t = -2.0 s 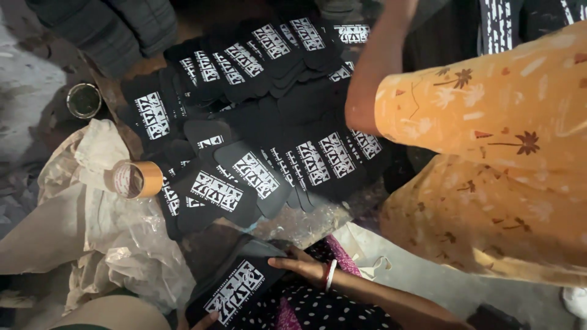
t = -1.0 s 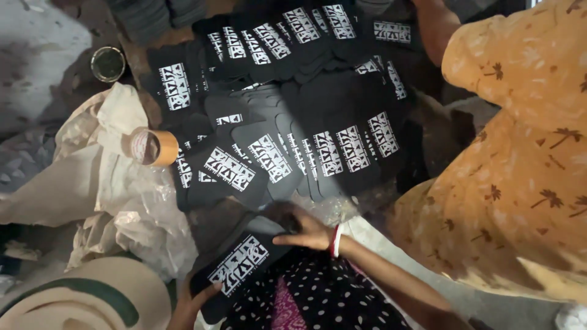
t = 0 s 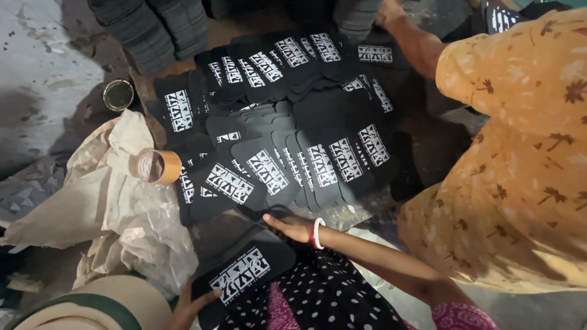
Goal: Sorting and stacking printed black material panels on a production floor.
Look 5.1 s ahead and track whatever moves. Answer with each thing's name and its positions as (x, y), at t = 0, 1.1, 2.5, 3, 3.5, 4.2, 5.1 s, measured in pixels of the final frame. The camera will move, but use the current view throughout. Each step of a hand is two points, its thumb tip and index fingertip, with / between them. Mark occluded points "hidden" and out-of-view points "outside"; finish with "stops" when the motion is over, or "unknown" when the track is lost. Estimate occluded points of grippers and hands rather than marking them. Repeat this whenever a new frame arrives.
thick stack of printed black panels: (240, 266) (241, 272) (275, 258) hidden hidden (266, 220) (274, 216)
fanned pile of printed black panels: (273, 64) (273, 64) (263, 74) (259, 75) (257, 98) (270, 79) (270, 79)
left hand: (215, 292)/(201, 270) (219, 300)/(198, 279) (256, 297)/(233, 284) unknown
right hand: (267, 217)/(271, 230) (271, 245)/(266, 227) (238, 52)/(250, 27) (236, 58)/(246, 36) (240, 85)/(248, 61) (283, 140)/(270, 164) (258, 132)/(254, 156)

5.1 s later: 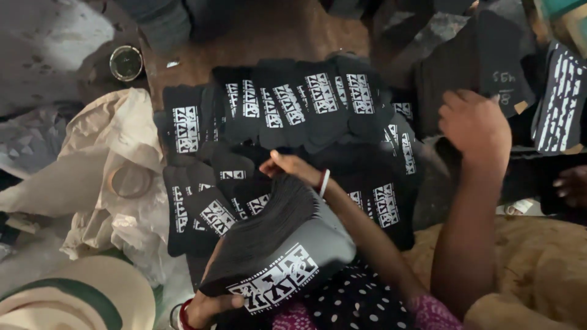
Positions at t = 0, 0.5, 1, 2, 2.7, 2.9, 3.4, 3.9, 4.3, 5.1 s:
thick stack of printed black panels: (275, 252) (265, 245) (266, 226) (339, 10) (334, 5) outside (336, 7) hidden hidden hidden
small stack of printed black panels: hidden hidden hidden hidden hidden hidden hidden hidden (189, 229) (195, 213)
printed black panel: (210, 226) (210, 226) (210, 226) (210, 226) (210, 226) (210, 226) (210, 226) (210, 226) (210, 226) (204, 274)
left hand: (233, 301)/(233, 238) (232, 285)/(221, 230) (237, 231)/(231, 202) outside (323, 71)/(309, 60) (323, 83)/(308, 58) (329, 97)/(322, 80) (272, 147)/(268, 133) (223, 233)/(172, 224) (183, 237)/(176, 224)
right hand: (274, 155)/(263, 175) (320, 154)/(281, 185) (308, 200)/(287, 168) (370, 45)/(350, 29) (360, 26)/(340, 22) (358, 19)/(340, 21) (358, 23)/(342, 34) (377, 179)/(381, 167) (328, 236)/(352, 218) (239, 264)/(242, 250)

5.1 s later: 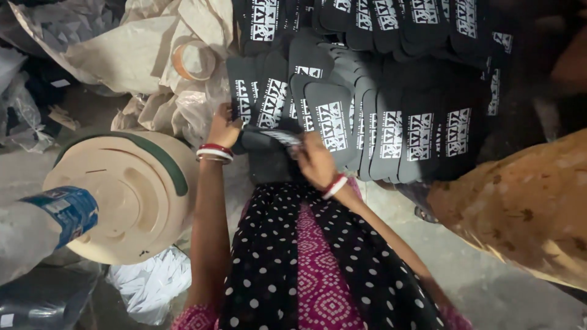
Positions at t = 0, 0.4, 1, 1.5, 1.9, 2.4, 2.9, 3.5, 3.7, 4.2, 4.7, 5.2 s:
small stack of printed black panels: (257, 99) (264, 102) (266, 106) (261, 110) (261, 114) (259, 115) (258, 115) (259, 117) (262, 118) (268, 120) (265, 121) (259, 121)
printed black panel: (277, 138) (272, 106) (272, 108) hidden hidden hidden hidden hidden hidden hidden hidden hidden
printed black panel: (331, 126) (327, 126) (318, 116) (288, 137) (262, 117) hidden hidden hidden hidden hidden hidden hidden
printed black panel: hidden hidden hidden (306, 92) (304, 99) (288, 104) (275, 128) (258, 119) hidden hidden hidden hidden
printed black panel: hidden hidden hidden hidden hidden hidden (303, 107) (321, 96) (265, 118) (268, 120) hidden hidden
left hand: (242, 119)/(237, 106) (260, 116)/(257, 111) (262, 113)/(261, 110) (259, 114)/(260, 111) (262, 117)/(260, 116) (261, 117)/(260, 117) (254, 121)/(254, 115) (254, 115)/(257, 113) (245, 104)/(257, 104) (269, 120)/(269, 117) (263, 113)/(264, 114) (257, 117)/(259, 113)
right hand: (298, 150)/(302, 137) (330, 136)/(351, 121) (321, 126)/(340, 107) (304, 150)/(298, 133) (302, 108)/(326, 87) (299, 108)/(324, 79) (295, 130)/(292, 116) (330, 97)/(327, 89) (284, 119)/(294, 100) (319, 127)/(343, 105) (320, 122)/(327, 119) (319, 120)/(319, 111)

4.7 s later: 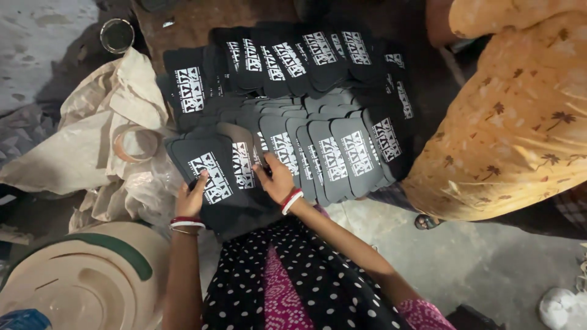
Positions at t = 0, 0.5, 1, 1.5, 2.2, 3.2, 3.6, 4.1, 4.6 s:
small stack of printed black panels: (209, 179) (202, 181) (191, 184) (201, 183) (208, 185) (197, 186) (195, 184) (244, 168) (259, 167)
printed black panel: (242, 165) (240, 168) (272, 125) (221, 171) (208, 185) hidden hidden hidden hidden
printed black panel: hidden hidden hidden hidden hidden (228, 157) (197, 185) hidden hidden
printed black panel: hidden hidden hidden (377, 141) (377, 141) (377, 141) (377, 141) (388, 139) (390, 139)
left hand: (203, 173)/(206, 173) (198, 179)/(200, 174) (194, 182)/(195, 177) (182, 175)/(204, 174) (189, 175)/(203, 174) (168, 178)/(195, 168) (190, 180)/(185, 175) (245, 164)/(237, 154) (265, 162)/(260, 156)
right hand: (255, 165)/(263, 160) (252, 164)/(251, 156) (290, 131)/(293, 130) (239, 161)/(238, 158) (217, 171)/(231, 173) (225, 152)/(232, 143) (270, 167)/(269, 154) (395, 130)/(409, 125) (381, 140)/(406, 134)

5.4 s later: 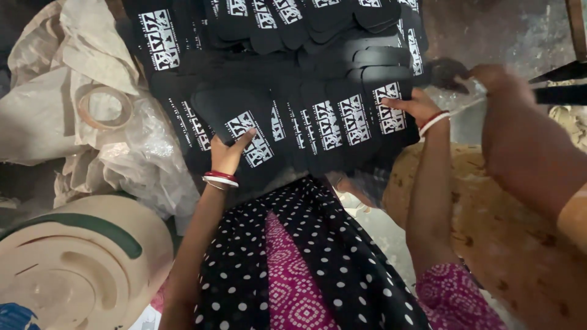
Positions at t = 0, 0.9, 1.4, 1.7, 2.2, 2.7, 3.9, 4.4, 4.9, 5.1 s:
small stack of printed black panels: (246, 138) (245, 138) (249, 136) (250, 135) (252, 133) (251, 135) (254, 136) (239, 141) (236, 146) (235, 154)
printed black panel: (390, 107) (411, 90) (406, 69) (403, 79) (418, 69) (429, 47) (260, 135) hidden hidden hidden
left hand: (252, 132)/(247, 127) (252, 132)/(244, 124) (254, 131)/(249, 125) (255, 129)/(249, 123) (257, 129)/(249, 121) (251, 129)/(242, 119) (218, 127)/(240, 138) (247, 129)/(246, 126) (246, 138)/(242, 130) (243, 146)/(236, 135)
right hand: (386, 102)/(385, 97) (405, 83)/(425, 88) (399, 71)/(425, 48) (401, 73)/(426, 67) (430, 57)/(442, 53) (444, 39)/(452, 41) (264, 130)/(273, 105) (257, 146)/(263, 120) (268, 145)/(269, 119) (268, 140)/(285, 108)

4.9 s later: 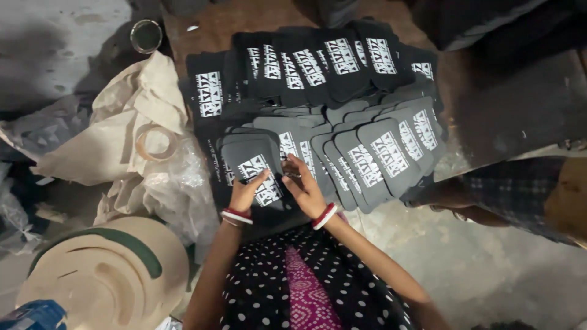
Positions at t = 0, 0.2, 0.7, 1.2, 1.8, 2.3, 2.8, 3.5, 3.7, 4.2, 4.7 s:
small stack of printed black panels: (257, 179) (255, 186) (263, 198) (258, 200) (288, 195) (292, 188) (282, 179) (304, 174) (295, 174) (279, 177) (284, 182)
printed black panel: (389, 154) (389, 154) (389, 154) (350, 134) (292, 199) hidden hidden hidden hidden hidden hidden
printed black panel: hidden hidden hidden hidden (361, 166) (411, 143) (361, 156) (385, 167) (344, 169) (311, 195) (286, 182)
printed black panel: hidden hidden hidden hidden hidden hidden hidden hidden hidden (357, 158) (376, 145)
left hand: (267, 172)/(264, 165) (263, 179)/(258, 168) (244, 187)/(260, 175) (235, 190)/(250, 178) (267, 183)/(284, 176) (271, 177)/(287, 172) (283, 174)/(278, 164) (311, 174)/(305, 164) (303, 172)/(291, 162) (290, 175)/(282, 170) (290, 177)/(283, 170)
right hand: (285, 179)/(288, 156) (285, 174)/(303, 147) (296, 171)/(293, 166) (361, 138)/(358, 128) (317, 181)/(319, 173) (418, 149)/(413, 151) (360, 158)/(368, 148) (381, 174)/(387, 164) (355, 175)/(363, 159) (343, 192)/(341, 179) (356, 171)/(365, 159)

